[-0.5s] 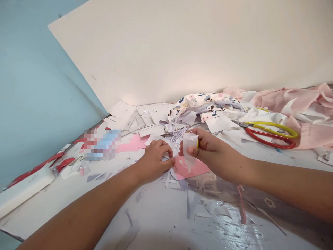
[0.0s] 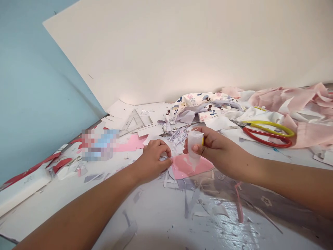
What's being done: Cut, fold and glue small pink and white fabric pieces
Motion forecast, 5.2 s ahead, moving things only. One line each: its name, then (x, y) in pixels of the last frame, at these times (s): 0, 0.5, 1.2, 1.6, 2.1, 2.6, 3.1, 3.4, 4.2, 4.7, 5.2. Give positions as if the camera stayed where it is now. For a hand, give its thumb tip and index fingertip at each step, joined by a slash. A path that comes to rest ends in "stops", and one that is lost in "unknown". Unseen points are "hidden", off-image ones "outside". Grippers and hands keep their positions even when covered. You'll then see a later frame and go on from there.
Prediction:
small glue bottle with yellow label: (195, 146) (205, 143) (215, 139) (211, 135) (207, 130) (203, 129) (192, 131) (186, 133) (173, 138) (173, 140) (174, 149)
right hand: (190, 143)/(192, 145) (199, 140)/(202, 143) (208, 136)/(207, 136) (206, 132)/(205, 135) (202, 128)/(201, 129) (199, 128)/(199, 128) (188, 130)/(188, 130) (181, 132)/(181, 132) (169, 137)/(170, 135) (169, 140)/(170, 137) (170, 147)/(170, 144)

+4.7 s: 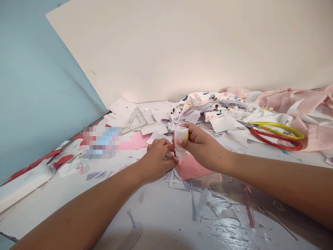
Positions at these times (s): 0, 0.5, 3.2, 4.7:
small glue bottle with yellow label: (181, 140) (183, 148) hidden (213, 140)
right hand: (177, 139)/(177, 136) (178, 146)/(178, 143) unknown

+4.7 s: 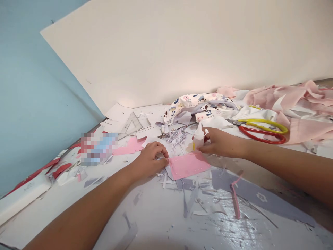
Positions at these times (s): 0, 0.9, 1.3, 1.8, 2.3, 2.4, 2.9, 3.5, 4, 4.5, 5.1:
small glue bottle with yellow label: (198, 140) (203, 132) stops
left hand: (167, 159)/(167, 160) (167, 159)/(167, 161) (166, 156)/(168, 160) (167, 164)/(169, 162) (167, 162)/(165, 161) (165, 160)/(163, 159) (164, 156)/(163, 155) (162, 159)/(162, 156) (164, 155)/(163, 155) stops
right hand: (203, 151)/(201, 146) (202, 140)/(205, 136) (201, 138)/(203, 121) (216, 122)/(225, 102) (206, 144)/(197, 137) (203, 146)/(195, 143) (196, 146)/(198, 153) (195, 146)/(200, 153) stops

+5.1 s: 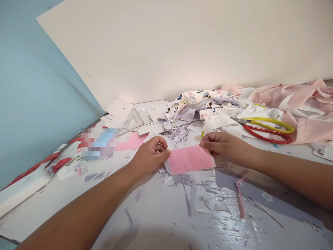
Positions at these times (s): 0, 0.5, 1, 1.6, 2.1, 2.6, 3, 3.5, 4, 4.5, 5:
bright pink fabric rectangle: (191, 160) (188, 157) (187, 155) (186, 156) (186, 156) (186, 155) (188, 156) (189, 159) (189, 159) (189, 159) hidden
pale pinkish-white fabric rectangle: hidden hidden hidden hidden hidden hidden (158, 143) (162, 143) (160, 140) (182, 156) (191, 157)
left hand: (170, 151)/(165, 150) (169, 148)/(164, 148) (167, 147)/(162, 147) (167, 148)/(162, 147) (167, 149)/(162, 147) (165, 145)/(162, 146) (147, 130)/(149, 131) (150, 135)/(150, 136) (143, 127)/(144, 127) (162, 136)/(160, 141) (173, 155)/(168, 156)
right hand: (199, 144)/(207, 150) (206, 152)/(201, 146) (208, 164)/(197, 149) (207, 162)/(200, 149) (208, 161)/(202, 150) (207, 159)/(201, 146) (210, 157)/(200, 144) (227, 157)/(205, 145) (206, 153)/(198, 134) (196, 164)/(195, 155) (202, 147)/(213, 149)

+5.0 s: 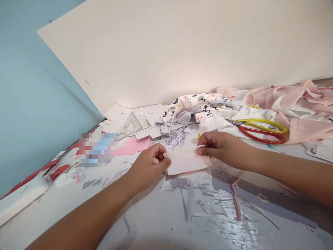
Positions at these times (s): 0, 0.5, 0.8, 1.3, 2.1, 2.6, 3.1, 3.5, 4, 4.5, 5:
pale pinkish-white fabric rectangle: (186, 160) (185, 161) (185, 161) (184, 161) (183, 161) (183, 162) (186, 162) (184, 163) (185, 162) (183, 161) (181, 156)
left hand: (169, 158)/(165, 160) (168, 160)/(164, 161) (168, 162)/(165, 161) (171, 166)/(175, 154) (169, 165)/(174, 154) (174, 169)/(180, 159) (171, 163)/(178, 153) (174, 167)/(182, 161) (171, 160)/(172, 152) (171, 164)/(167, 157) (170, 153)/(164, 147)
right hand: (197, 150)/(207, 151) (196, 154)/(202, 155) (196, 154)/(197, 151) (196, 155)/(191, 149) (197, 162)/(187, 155) (193, 165)/(190, 165) (201, 146)/(190, 142) (195, 159)/(189, 161) (200, 149)/(191, 147) (196, 157)/(195, 148) (191, 153)/(192, 149)

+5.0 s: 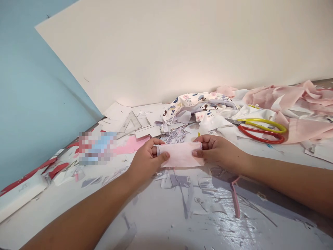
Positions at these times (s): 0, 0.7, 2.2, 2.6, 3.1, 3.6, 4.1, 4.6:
left hand: (170, 152)/(164, 146) (166, 148)/(162, 153) (172, 153)/(165, 154) stops
right hand: (191, 152)/(192, 148) (191, 151)/(198, 149) (192, 146)/(195, 150) (193, 145)/(194, 148) (192, 151)/(200, 154) (194, 146)/(198, 151) (192, 148)/(198, 152) (192, 145)/(201, 150)

